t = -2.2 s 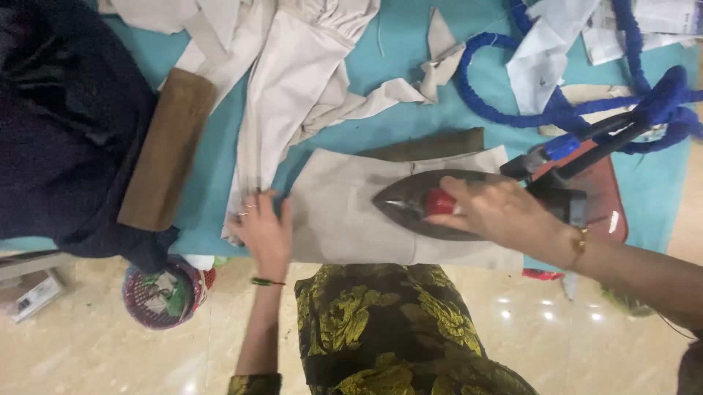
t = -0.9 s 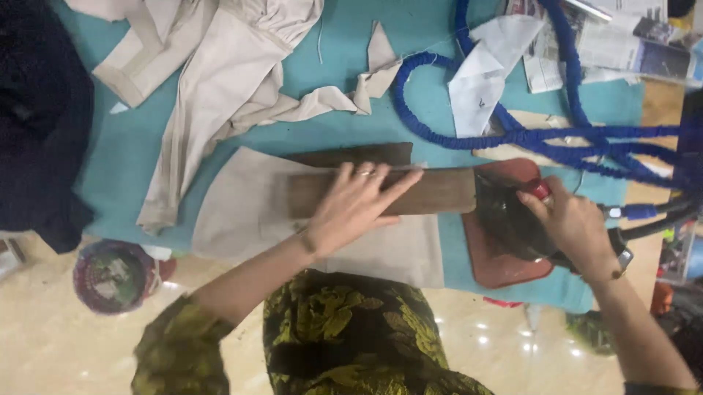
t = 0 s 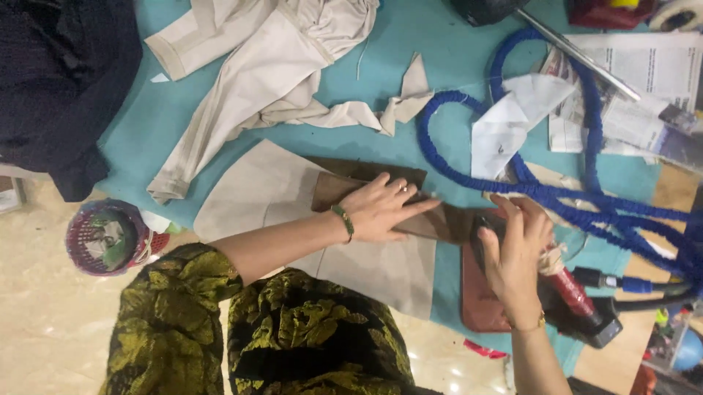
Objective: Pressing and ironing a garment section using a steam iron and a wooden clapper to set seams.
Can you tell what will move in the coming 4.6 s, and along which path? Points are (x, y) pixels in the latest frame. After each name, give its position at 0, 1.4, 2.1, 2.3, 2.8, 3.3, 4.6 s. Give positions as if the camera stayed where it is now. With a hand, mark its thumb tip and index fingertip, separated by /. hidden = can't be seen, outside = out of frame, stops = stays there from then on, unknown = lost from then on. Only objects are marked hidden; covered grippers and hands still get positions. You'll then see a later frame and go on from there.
wooden clapper block: (393, 208) (230, 98) stops
beige skirt: (319, 228) (315, 238) (253, 280) (274, 328) (330, 342) (341, 237) (341, 241)
left hand: (409, 239)/(438, 200) (347, 249)/(345, 248) (104, 339)/(88, 299) (73, 374)/(82, 339) (155, 292)/(172, 226) (254, 187)/(249, 192) (268, 193)/(267, 162)
right hand: (477, 232)/(494, 195) (401, 253)/(402, 245) outside/(326, 384) outside outside (429, 208)/(437, 211) (402, 226)/(398, 196)

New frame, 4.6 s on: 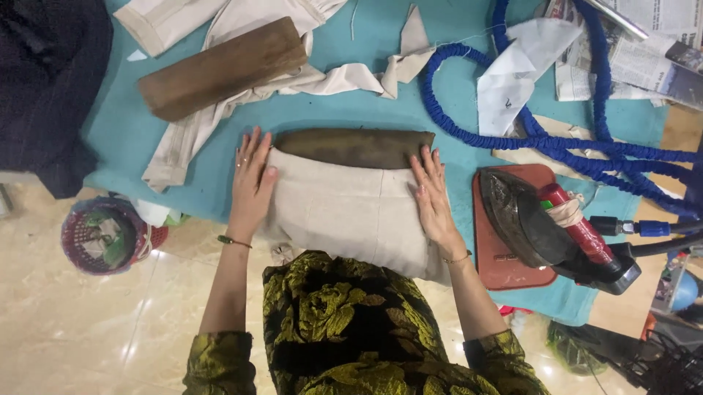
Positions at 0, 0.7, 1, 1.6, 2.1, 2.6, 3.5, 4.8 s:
steam iron with red handle: (551, 228) (545, 224) (526, 230) (405, 200) (364, 189) (468, 208) (367, 188) (478, 202)
wooden clapper block: (222, 68) (222, 68) (222, 68) (222, 68) (222, 68) (222, 68) (222, 68) (209, 74)
beige skirt: (351, 212) (345, 212) (335, 212) (334, 213) (326, 213) (337, 206) (327, 212) (342, 212)
left hand: (275, 166)/(270, 133) (249, 158)/(251, 149) (263, 157)/(239, 172) (264, 155)/(262, 156) (259, 148)/(256, 156) (253, 148)/(256, 153) (254, 147)/(254, 157) (202, 129)/(161, 72)
right hand: (418, 188)/(411, 157) (548, 217)/(562, 200) (526, 210)/(548, 205) (383, 211)/(414, 191) (332, 205)/(364, 183) (463, 211)/(490, 186) (336, 199)/(375, 176) (466, 201)/(496, 177)

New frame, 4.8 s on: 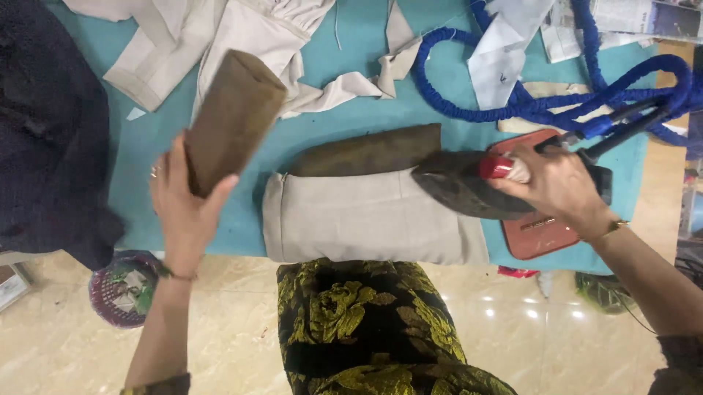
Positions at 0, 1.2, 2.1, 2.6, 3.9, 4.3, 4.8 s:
steam iron with red handle: (505, 183) (580, 191) stops
wooden clapper block: (228, 123) (406, 183) (360, 141) (258, 98) (253, 101) stops
left hand: (236, 177)/(184, 132) (412, 209)/(425, 159) (372, 162)/(376, 116) (281, 122)/(258, 75) (317, 165)/(314, 143) (316, 165)/(312, 144) (405, 180)/(404, 160)
right hand: (493, 185)/(517, 155) (573, 160)/(559, 115) (497, 174)/(493, 145) (446, 171)/(435, 159) (395, 225)/(384, 179) (378, 224)/(366, 181) (438, 181)/(439, 152)

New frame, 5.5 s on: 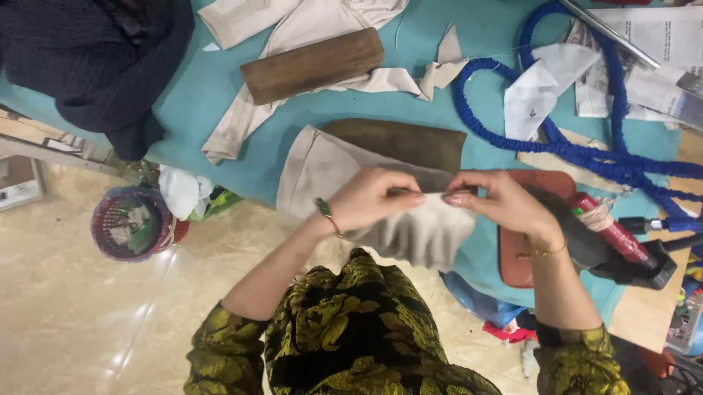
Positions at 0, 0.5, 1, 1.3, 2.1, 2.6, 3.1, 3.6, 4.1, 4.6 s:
beige skirt: (373, 200) (228, 256) (234, 281) (327, 308) (381, 189) stops
white pressing cloth: (540, 86) (540, 86) (540, 86) (540, 86) (540, 86) (540, 86) (540, 86) (540, 86) (559, 55) (515, 69)
left hand: (419, 205)/(418, 206) (58, 221)/(46, 240) (30, 235)/outside (118, 260)/(100, 217) (305, 120)/(306, 113) (358, 128)/(361, 110) (337, 140)/(341, 109) (346, 139)/(343, 104) (361, 128)/(358, 92) (481, 153)/(487, 91)
right hand: (445, 204)/(447, 201) (354, 223)/(354, 212) (449, 250)/(478, 234) (570, 323)/(587, 334) (472, 140)/(471, 133) (435, 146)/(436, 119) (436, 139)/(440, 120) (491, 127)/(517, 112) (586, 63)/(576, 67) (472, 109)/(468, 104)

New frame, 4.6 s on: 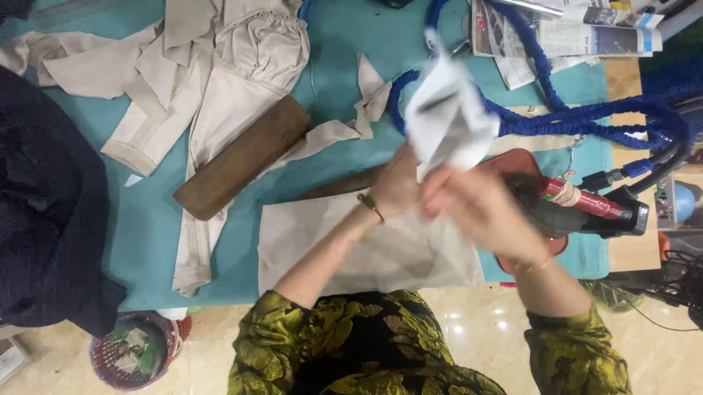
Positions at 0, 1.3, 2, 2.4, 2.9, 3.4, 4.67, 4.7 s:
white pressing cloth: (448, 110) (360, 161) (373, 166) (374, 154) (357, 149) (351, 177) (363, 216) (362, 217)
left hand: (447, 193)/(428, 128) (313, 190)/(311, 169) (323, 166)/(320, 180) (293, 153)/(295, 180) (281, 152)/(292, 174) (320, 237)/(303, 255) (341, 216)/(326, 188) (353, 216)/(341, 187)
right hand: (429, 191)/(424, 188) (422, 173)/(429, 168) (342, 266)/(337, 226) (454, 220)/(464, 194) (433, 224)/(444, 189) (406, 217)/(390, 207) (387, 208)/(389, 173) (379, 211)/(381, 175)

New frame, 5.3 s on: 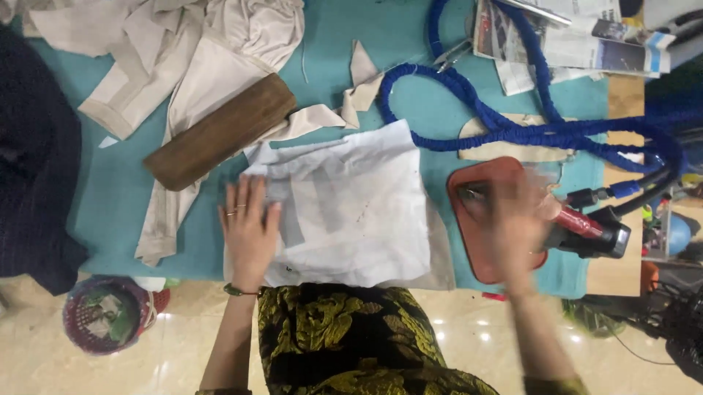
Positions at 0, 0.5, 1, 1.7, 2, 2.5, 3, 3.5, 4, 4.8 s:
steam iron with red handle: (555, 219) (518, 218) (315, 196) (322, 205) (284, 202) (343, 216) (338, 183) (306, 190) (376, 192) (382, 189)
left hand: (281, 204)/(263, 177) (233, 200)/(236, 193) (234, 190)/(232, 195) (210, 190)/(215, 181) (171, 139)/(168, 135) (206, 132)/(184, 131) (191, 135)/(191, 122) (193, 133)/(193, 121) (194, 133)/(195, 120) (239, 156)/(204, 114)
right hand: (469, 207)/(492, 177) (512, 202)/(516, 179) (278, 209)/(299, 184) (282, 229)/(301, 200) (240, 228)/(265, 198) (302, 247)/(326, 216) (302, 192)/(326, 166) (263, 217)/(283, 183) (336, 214)/(361, 185) (344, 189)/(372, 161)

